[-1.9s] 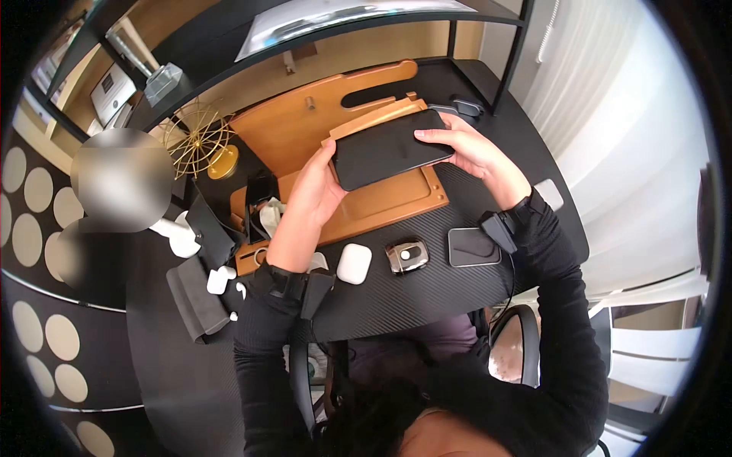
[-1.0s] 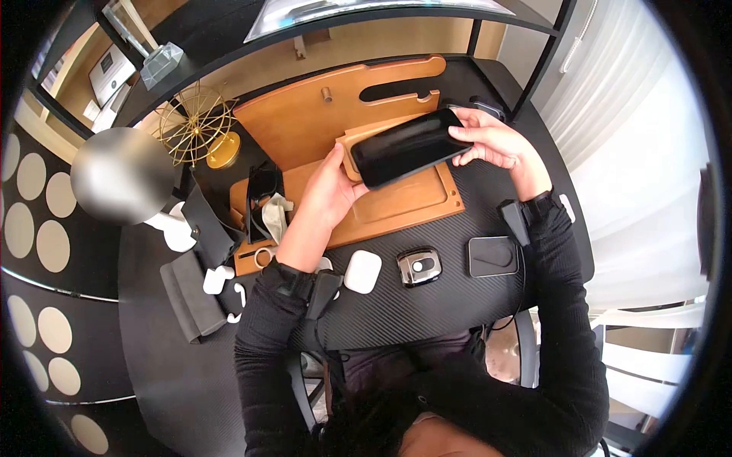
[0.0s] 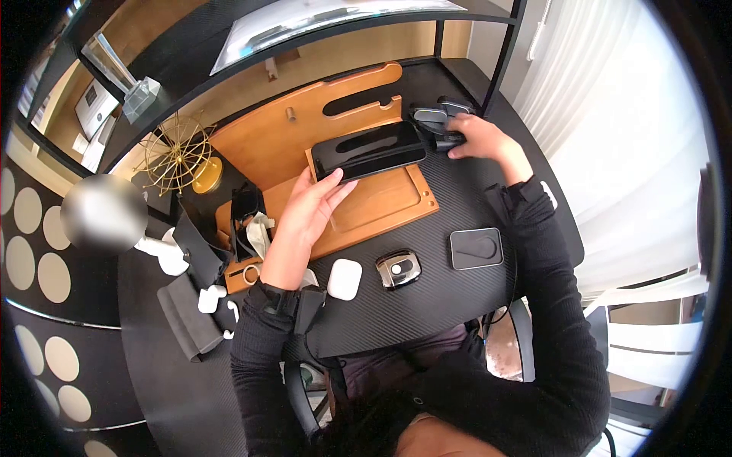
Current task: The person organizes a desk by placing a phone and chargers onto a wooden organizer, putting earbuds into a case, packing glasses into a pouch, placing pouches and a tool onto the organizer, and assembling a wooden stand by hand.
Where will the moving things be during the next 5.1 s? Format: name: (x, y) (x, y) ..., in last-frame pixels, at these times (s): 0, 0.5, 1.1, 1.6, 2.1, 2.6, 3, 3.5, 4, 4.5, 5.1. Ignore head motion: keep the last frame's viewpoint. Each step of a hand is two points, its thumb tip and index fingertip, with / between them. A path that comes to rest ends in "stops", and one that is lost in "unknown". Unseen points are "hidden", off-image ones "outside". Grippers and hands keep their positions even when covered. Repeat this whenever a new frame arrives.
black smartwatch: (440, 121) (383, 80) (402, 88) stops
silver tin lid: (549, 195) (549, 195) (537, 208) (463, 246) (460, 254) (394, 196) (369, 184) (378, 176) stops
shallow rectangular tin with dark interior: (476, 248) (476, 248) (476, 248) (462, 250) (460, 258) (396, 200) (372, 187) (380, 184) (380, 184) hidden hidden
white magnetic battery pack: (309, 280) (309, 280) (309, 280) (309, 280) (309, 280) (296, 290) (288, 297) (292, 294) (346, 222) (356, 213) (352, 213)
silver and black mini shaver: (398, 268) (398, 268) (398, 268) (398, 268) (398, 268) (398, 268) (398, 268) (387, 270) (409, 204) (399, 194) (394, 195)
left hand: (339, 172)/(333, 158) (334, 183)/(322, 198) (383, 182)/(377, 151) (377, 166)/(364, 139) (372, 177)/(364, 143) (330, 293)/(327, 262) (297, 323)/(289, 284) (302, 315)/(291, 273) (356, 240)/(343, 205) (356, 237)/(344, 204) (211, 301)/(198, 296)
right hand: (451, 156)/(448, 133) (414, 120)/(399, 89) (542, 246)/(522, 200) (448, 270)/(449, 232) (452, 276)/(441, 241) (408, 213)/(399, 193) (381, 206)/(370, 183) (405, 289)/(353, 271) (421, 212)/(395, 206) (418, 201)/(407, 192) (343, 293)/(331, 283)

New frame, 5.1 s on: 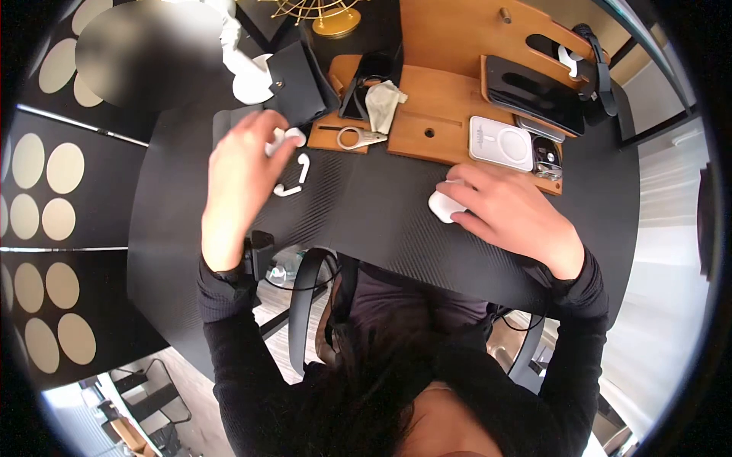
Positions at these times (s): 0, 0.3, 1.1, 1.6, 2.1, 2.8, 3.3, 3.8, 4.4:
white flip-lid earbud charging case: (284, 141) (282, 139) (235, 114) (274, 115) (387, 156) (401, 167) (401, 173) (397, 156) (408, 174)
white earbud: (303, 166) (303, 166) hidden hidden (412, 116) (404, 127) (411, 141) (402, 138) hidden
white earbud: (286, 191) (286, 191) (265, 208) (334, 194) (425, 111) (423, 139) (429, 158) (419, 147) (437, 142)
left hand: (295, 144)/(280, 133) (281, 146)/(273, 125) (221, 116)/(230, 92) (277, 130)/(273, 95) (392, 164)/(396, 137) (395, 180)/(407, 142) (394, 189)/(408, 150) (400, 169)/(398, 134) (405, 182)/(407, 150)
right hand: (461, 216)/(458, 199) (378, 191)/(375, 179) (276, 207)/(270, 202) (335, 191)/(343, 185) (423, 121)/(410, 106) (419, 139)/(407, 127) (429, 155)/(412, 144) (423, 144)/(418, 130) (431, 156)/(411, 121)

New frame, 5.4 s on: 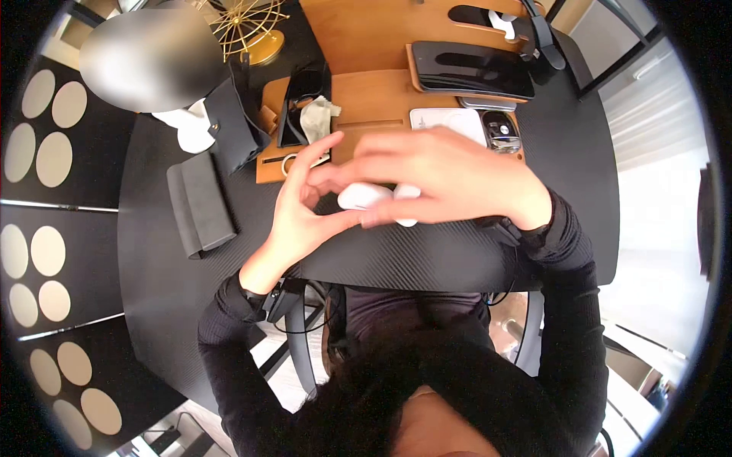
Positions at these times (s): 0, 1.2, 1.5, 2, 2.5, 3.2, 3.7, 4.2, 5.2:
white rounded square case: (407, 205) (409, 192) (380, 129) (415, 89) (436, 98) stops
black leather glasses pouch with strap: (233, 127) (233, 127) (233, 127) (233, 127) (233, 127) (233, 127) (240, 119) (215, 92) (269, 44)
black sunglasses: (301, 98) (301, 98) (301, 98) (301, 98) (301, 98) (301, 98) (285, 92) (284, 52) (300, 56)
left hand: (367, 217)/(336, 132) (401, 223)/(417, 182) (390, 163)/(381, 111) (426, 108)/(414, 67) (431, 104)/(417, 69) (245, 103)/(235, 84) (242, 123)/(210, 98) (232, 108)/(180, 97) (302, 78)/(245, 55)
right hand: (373, 200)/(344, 172) (421, 233)/(415, 221) (437, 258)/(431, 246) (430, 262)/(425, 252) (429, 260)/(421, 250) (368, 158)/(376, 138) (284, 148)/(284, 118) (299, 93)/(308, 74) (309, 81)/(287, 23)

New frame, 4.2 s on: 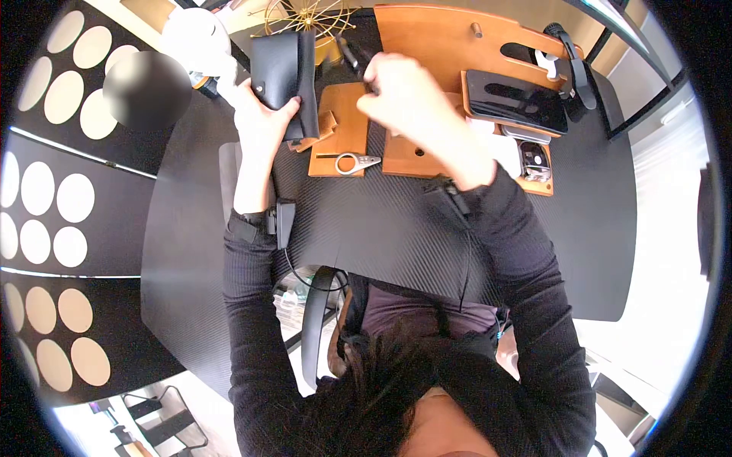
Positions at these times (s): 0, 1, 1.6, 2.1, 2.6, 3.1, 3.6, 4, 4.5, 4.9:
black leather glasses pouch with strap: (284, 82) (351, 50) (389, 82) (416, 99) (412, 97) (429, 103) (434, 68) (434, 68) (444, 29) (444, 29)
black sunglasses: (356, 59) (376, 66) (380, 89) hidden hidden hidden hidden hidden hidden hidden
gray glasses pouch: (230, 177) (230, 177) (230, 177) (230, 177) (230, 177) (230, 177) (249, 181) (222, 169) (405, 98) (410, 101)
left hand: (298, 101)/(249, 80) (378, 86)/(327, 55) (359, 83)/(381, 76) (417, 142)/(383, 62) (406, 139)/(385, 62) (403, 147)/(390, 66) (276, 199)/(225, 161) (236, 189)/(216, 166) (383, 79)/(425, 81) (416, 73)/(429, 73)
right hand: (368, 98)/(376, 84) (385, 90)/(373, 37) (501, 36)/outside (422, 107)/(411, 91) (414, 108)/(408, 100) (421, 75)/(442, 14) (430, 55)/(435, 11) (438, 57)/(432, 13) (427, 116)/(409, 36) (418, 112)/(432, 72)

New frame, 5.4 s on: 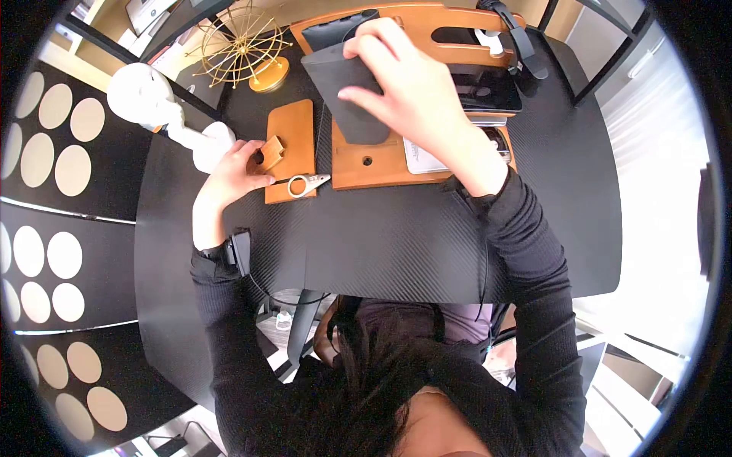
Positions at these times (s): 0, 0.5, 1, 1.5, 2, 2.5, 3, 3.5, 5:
small notched wooden support piece: (270, 154) (288, 145) (293, 164) (273, 132) (263, 177) (261, 175) hidden hidden hidden
silver ring-handled tool: (307, 184) (307, 184) (307, 184) (307, 184) (293, 234) (242, 208) (250, 182) (326, 87) (400, 35)
slotted wooden stand board: (292, 149) (292, 149) (292, 149) (292, 149) (292, 149) (292, 149) (292, 149) (292, 149) (270, 138)
left hand: (270, 178)/(263, 141) (275, 167)/(277, 137) (294, 143)/(312, 131) (302, 199)/(289, 168) (294, 251)/(288, 232) (247, 223)/(238, 207) (263, 193)/(250, 173) (316, 133)/(267, 89) (296, 195)/(270, 135)
right hand: (350, 92)/(354, 56) (352, 93)/(349, 60) (322, 176)/(326, 153) (294, 135)/(301, 132) (281, 181)/(284, 175) (285, 177)/(287, 175) (262, 182)/(261, 179) (343, 90)/(330, 72) (461, 86)/(467, 87)

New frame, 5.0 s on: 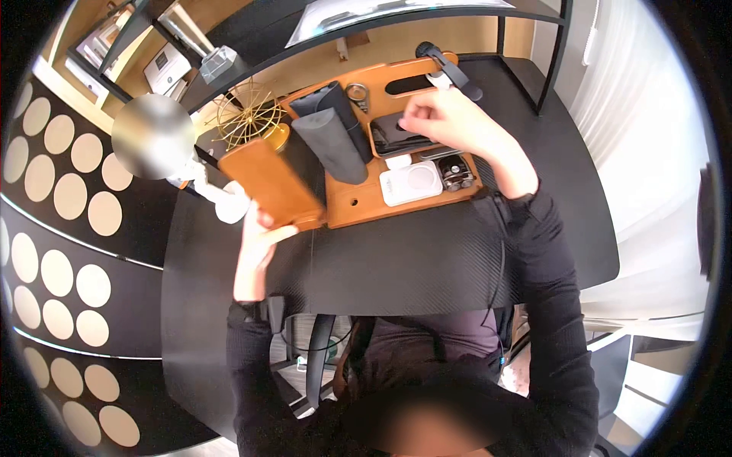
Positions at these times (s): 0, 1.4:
slotted wooden stand board: (272, 186) (331, 154)
left hand: (296, 231)/(274, 186) (332, 185)/(337, 173)
right hand: (403, 126)/(412, 125) (369, 245)/(366, 238)

